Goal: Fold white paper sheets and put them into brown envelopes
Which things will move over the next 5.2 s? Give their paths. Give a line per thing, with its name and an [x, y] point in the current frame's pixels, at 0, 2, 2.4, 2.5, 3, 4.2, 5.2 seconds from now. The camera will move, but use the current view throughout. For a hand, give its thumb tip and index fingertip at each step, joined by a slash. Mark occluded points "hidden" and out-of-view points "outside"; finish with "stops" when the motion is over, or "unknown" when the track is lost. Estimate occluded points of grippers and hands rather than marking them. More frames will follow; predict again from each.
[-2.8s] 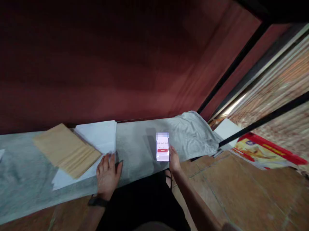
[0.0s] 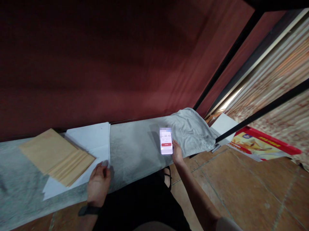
smartphone in a lavender case: [166, 141] [180, 133] stops
white paper sheet: [89, 149] [89, 149] [87, 153] [86, 153] [100, 162] [138, 147] [136, 153]
left hand: [107, 169]/[107, 164] [103, 172]/[105, 169] [101, 171]/[102, 174] [101, 171]/[102, 174] [126, 177]/[128, 172] [123, 146]/[119, 144] [130, 142]/[127, 135]
right hand: [171, 142]/[170, 142] [183, 130]/[182, 133] [184, 132]/[185, 130] unknown

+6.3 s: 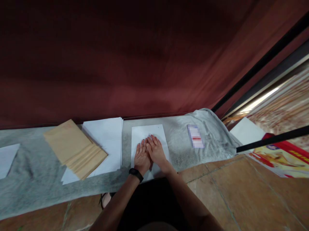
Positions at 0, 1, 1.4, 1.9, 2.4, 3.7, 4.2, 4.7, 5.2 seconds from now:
left hand: [149, 152]/[150, 143] [148, 159]/[147, 149] [144, 164]/[141, 152] [149, 160]/[149, 149] [151, 154]/[149, 143] [144, 136]/[140, 129] [148, 163]/[146, 151] [146, 172]/[142, 160] [145, 173]/[150, 162]
right hand: [150, 145]/[149, 139] [153, 159]/[154, 148] [164, 160]/[165, 149] [149, 148]/[148, 142] [153, 139]/[153, 132] [157, 135]/[160, 128] [155, 159]/[157, 148] [167, 156]/[168, 148] [168, 146]/[166, 143]

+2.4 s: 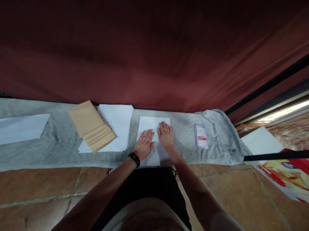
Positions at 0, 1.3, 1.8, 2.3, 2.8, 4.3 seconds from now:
left hand: [154, 143]/[154, 134] [150, 126]/[147, 119] [150, 150]/[150, 140] [147, 159]/[146, 147] [146, 159]/[152, 150] [153, 147]/[153, 136]
right hand: [158, 131]/[159, 124] [163, 128]/[166, 122] [157, 149]/[160, 139] [169, 149]/[171, 141] [171, 140]/[170, 136] [159, 140]/[161, 133]

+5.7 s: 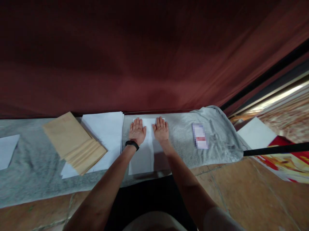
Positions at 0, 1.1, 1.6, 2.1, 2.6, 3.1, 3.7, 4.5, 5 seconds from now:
left hand: [144, 128]/[141, 120] [146, 158]/[141, 146] [146, 160]/[141, 148] [146, 161]/[146, 149] [143, 156]/[140, 145] [148, 133]/[148, 125] [137, 135]/[134, 127] [141, 153]/[135, 143] [147, 163]/[147, 151]
right hand: [154, 125]/[158, 119] [157, 152]/[161, 141] [157, 152]/[162, 142] [153, 153]/[154, 143] [159, 152]/[162, 142] [151, 132]/[152, 125] [161, 130]/[164, 123] [161, 152]/[166, 142] [153, 161]/[155, 150]

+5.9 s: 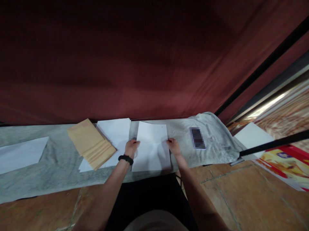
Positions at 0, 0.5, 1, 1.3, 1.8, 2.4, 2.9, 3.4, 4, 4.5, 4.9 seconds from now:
white paper sheet: [152, 145] [154, 121] [155, 141] [155, 145] stops
left hand: [140, 142]/[139, 144] [139, 125]/[135, 127] [142, 151]/[139, 155] [142, 155]/[139, 157] [142, 153]/[141, 148] [152, 146]/[150, 138] [147, 145]/[142, 138] [158, 152]/[157, 143] [154, 155]/[155, 144] [156, 154]/[155, 144] [156, 149]/[155, 140]
right hand: [167, 140]/[166, 143] [171, 121]/[172, 125] [170, 146]/[170, 149] [170, 150]/[169, 152] [165, 149]/[165, 143] [155, 143]/[156, 136] [163, 144]/[167, 136] [163, 144]/[167, 136] [153, 146]/[153, 139] unknown

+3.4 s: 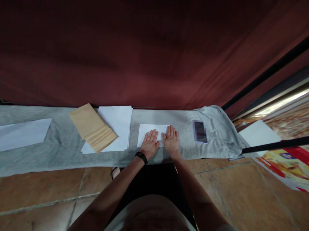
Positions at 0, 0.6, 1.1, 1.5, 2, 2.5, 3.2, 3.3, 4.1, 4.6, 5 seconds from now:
left hand: [159, 142]/[158, 133] [154, 144]/[155, 134] [156, 144]/[156, 134] [156, 138]/[156, 130] [150, 136]/[147, 128] [152, 139]/[153, 130] [149, 141]/[145, 132] [149, 141]/[146, 132] [153, 137]/[154, 129] [152, 135]/[149, 127] [154, 140]/[151, 130]
right hand: [164, 134]/[169, 127] [153, 135]/[154, 129] unknown

